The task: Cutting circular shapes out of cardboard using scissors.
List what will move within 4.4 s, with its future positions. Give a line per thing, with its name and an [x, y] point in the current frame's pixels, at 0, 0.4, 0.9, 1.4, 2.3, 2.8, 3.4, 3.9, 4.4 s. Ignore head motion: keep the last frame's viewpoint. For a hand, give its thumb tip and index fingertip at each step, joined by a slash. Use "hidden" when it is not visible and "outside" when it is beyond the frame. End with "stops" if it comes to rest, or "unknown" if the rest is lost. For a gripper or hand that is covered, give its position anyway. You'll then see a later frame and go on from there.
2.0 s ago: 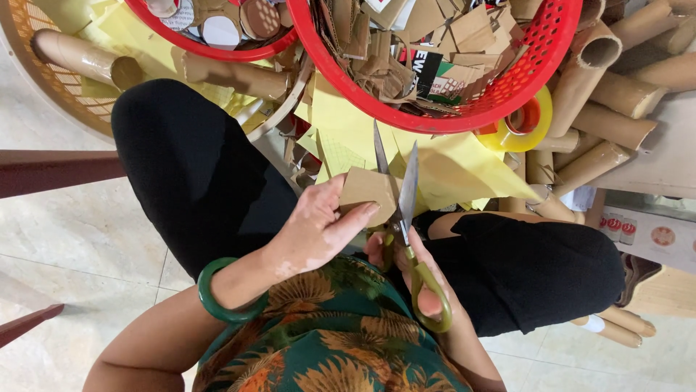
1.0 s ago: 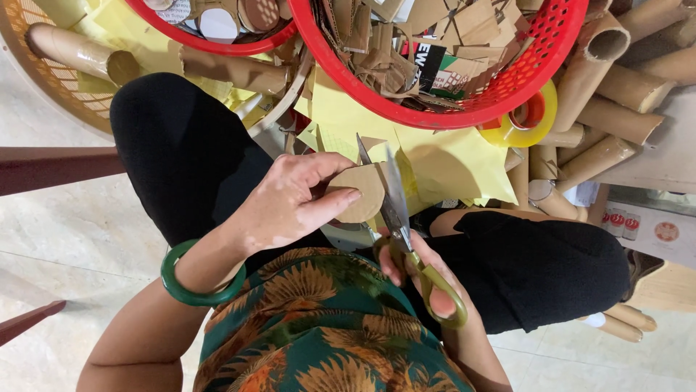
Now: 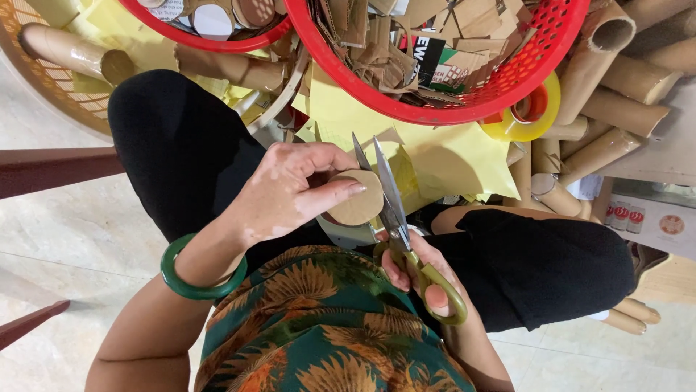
olive-handled scissors: [400, 240] [405, 232] [401, 227] [407, 207] [420, 198] [421, 198] [404, 203] [402, 208] [402, 209]
brown cardboard piece: [356, 197] [367, 200] [361, 199] outside hidden hidden hidden hidden hidden
brown cardboard piece: hidden hidden hidden hidden hidden outside [370, 144] [363, 150] [364, 156]
left hand: [353, 189]/[356, 176] [367, 203]/[369, 186] [362, 200]/[364, 186] [273, 18]/outside [367, 68]/[359, 43] [354, 4]/outside [372, 161]/[368, 137] [364, 158]/[359, 132] [369, 168]/[361, 140]
right hand: [438, 288]/[377, 236] [411, 243]/[377, 227] [435, 279]/[377, 220] [440, 258]/[386, 205] [445, 245]/[398, 193] [442, 247]/[400, 191] [409, 272]/[389, 186] [414, 267]/[384, 196] [425, 256]/[381, 204]

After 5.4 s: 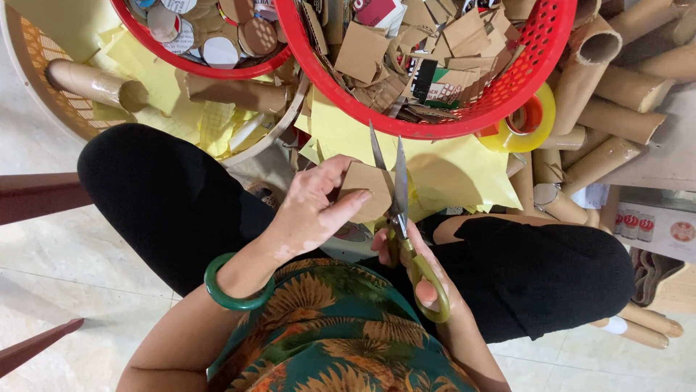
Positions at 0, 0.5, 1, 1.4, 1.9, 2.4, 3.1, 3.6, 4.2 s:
left hand: [365, 193]/[367, 177] [364, 193]/[361, 185] [359, 182]/[354, 173] [359, 171]/[347, 155] [371, 192]/[367, 172] [370, 195]/[361, 172] [364, 196]/[368, 185] [362, 202]/[369, 190] [356, 192]/[363, 182]
right hand: [434, 294]/[380, 219] [431, 293]/[384, 216] [435, 293]/[376, 215] [426, 277]/[377, 224] [429, 274]/[377, 221] [436, 281]/[374, 220] [432, 291]/[377, 214] [422, 259]/[382, 215] [431, 286]/[380, 224]

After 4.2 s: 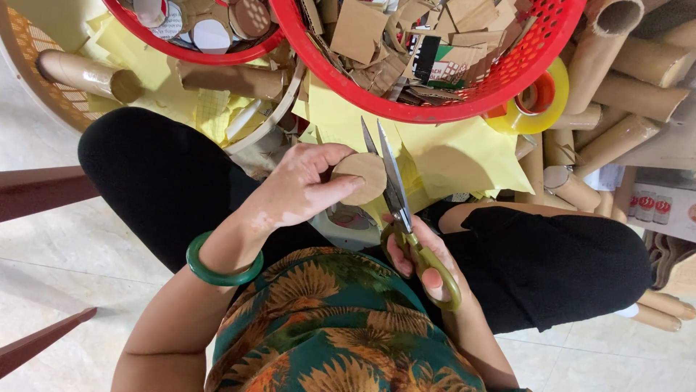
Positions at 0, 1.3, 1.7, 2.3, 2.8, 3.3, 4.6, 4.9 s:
olive-handled scissors: [402, 220] [415, 201] [420, 194] [420, 198] [417, 200] [416, 201] stops
brown cardboard piece: [359, 179] outside hidden hidden hidden hidden hidden hidden
brown cardboard piece: [358, 30] [358, 30] [368, 48] [391, 149] [390, 154] [385, 163] [374, 159] [376, 169]
left hand: [357, 181]/[365, 171] [287, 39]/outside [348, 48]/[356, 33] [380, 147]/[372, 118] [376, 151]/[366, 121] [371, 158]/[375, 130] [372, 169]/[370, 165] [373, 179]/[376, 163]
right hand: [435, 279]/[383, 214] [446, 255]/[394, 200] [443, 247]/[401, 193] [439, 270]/[404, 185] [434, 259]/[396, 195] [442, 262]/[392, 198] [433, 265]/[389, 199] [454, 273]/[391, 199]

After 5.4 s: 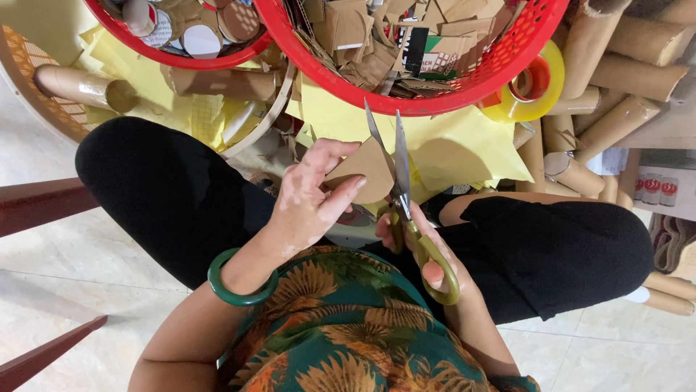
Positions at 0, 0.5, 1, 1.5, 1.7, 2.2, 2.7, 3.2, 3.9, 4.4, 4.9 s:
olive-handled scissors: [402, 204] [399, 209] [398, 210] [399, 211] [400, 214] [410, 211] [410, 191] [414, 186] [413, 189] [408, 198] [401, 203]
brown cardboard piece: [364, 172] [360, 182] [351, 172] [362, 174] [360, 173] [364, 174] [362, 152] [364, 141] [367, 154] [352, 162] [355, 180]
left hand: [358, 177]/[350, 149] [354, 177]/[357, 162] [344, 164]/[336, 151] [372, 181]/[373, 161] [371, 183]/[372, 162] [375, 185]/[379, 152] [368, 167]/[368, 157] [371, 156]/[373, 143] [371, 165]/[372, 151] [356, 168]/[362, 156] [360, 188]/[370, 163]
right hand: [442, 276]/[385, 195] [437, 276]/[384, 203] [431, 272]/[381, 209] [414, 243]/[375, 209] [423, 261]/[378, 209] [445, 277]/[393, 205] [456, 280]/[395, 181] [446, 263]/[395, 181] [455, 280]/[393, 183] [445, 276]/[394, 194] [449, 276]/[387, 196]

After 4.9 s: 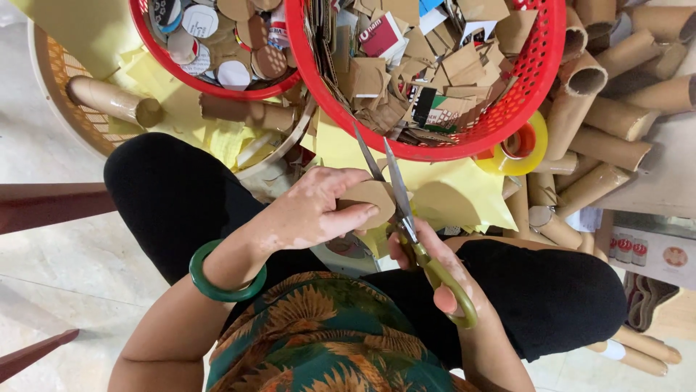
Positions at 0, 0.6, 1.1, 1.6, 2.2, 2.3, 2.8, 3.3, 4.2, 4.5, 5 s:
olive-handled scissors: [408, 228] [411, 221] [413, 220] [431, 201] [505, 133] [494, 130] [490, 142] [430, 177] [426, 183] [438, 168] [433, 160]
brown cardboard piece: [367, 204] [371, 196] [360, 181] [331, 131] hidden hidden hidden hidden hidden hidden hidden
brown cardboard piece: [367, 77] [367, 77] [367, 77] [367, 77] [384, 83] [380, 87] [388, 63] [382, 136] [361, 133] [373, 122] [391, 113]
left hand: [372, 211]/[380, 190] [371, 202]/[383, 190] [361, 190]/[370, 180] [327, 137]/[337, 124] [366, 78]/[383, 57] [375, 110]/[382, 59] [379, 49]/[397, 46] [387, 146]/[391, 121] [365, 151]/[363, 121] [377, 142]/[388, 117] [400, 125]/[406, 102]
right hand: [453, 294]/[391, 221] [459, 301]/[392, 214] [452, 283]/[394, 220] [466, 278]/[414, 198] [523, 182]/[473, 138] [507, 184]/[460, 142] [516, 210]/[456, 143] [454, 243]/[422, 162] [455, 247]/[409, 184] [476, 239]/[420, 159] [455, 231]/[423, 147]

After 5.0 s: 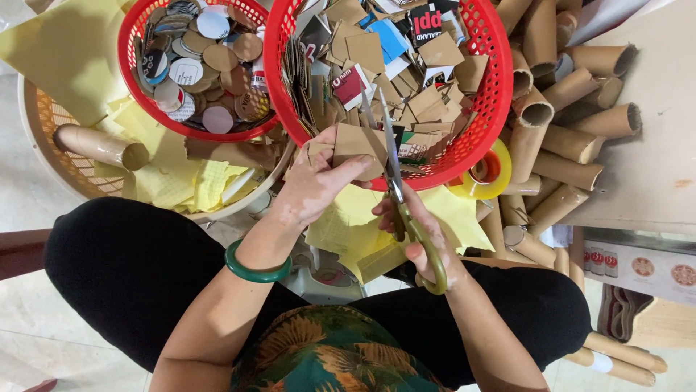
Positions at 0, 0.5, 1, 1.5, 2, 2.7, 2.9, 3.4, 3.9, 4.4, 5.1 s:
olive-handled scissors: [397, 191] [397, 180] [408, 183] [410, 177] [404, 186] [399, 192] stops
brown cardboard piece: [359, 151] [357, 134] [355, 142] [352, 195] [354, 144] [352, 149] [361, 156] [349, 149] [351, 160] [361, 159] [358, 164]
left hand: [366, 161]/[370, 142] [361, 139]/[359, 117] [356, 151]/[356, 123] [349, 201]/[348, 188] [358, 154]/[363, 130] [358, 159]/[360, 143] [368, 168]/[364, 148] [349, 159]/[348, 128] [351, 171]/[355, 147] [357, 161]/[360, 138] [353, 162]/[353, 139]
right hand: [418, 252]/[390, 180] [424, 236]/[388, 172] [438, 248]/[391, 182] [456, 235]/[395, 172] [444, 256]/[389, 175] [426, 263]/[393, 189] [434, 267]/[390, 183] [437, 264]/[386, 191] [434, 265]/[388, 191] [448, 257]/[384, 182] [454, 249]/[387, 192]

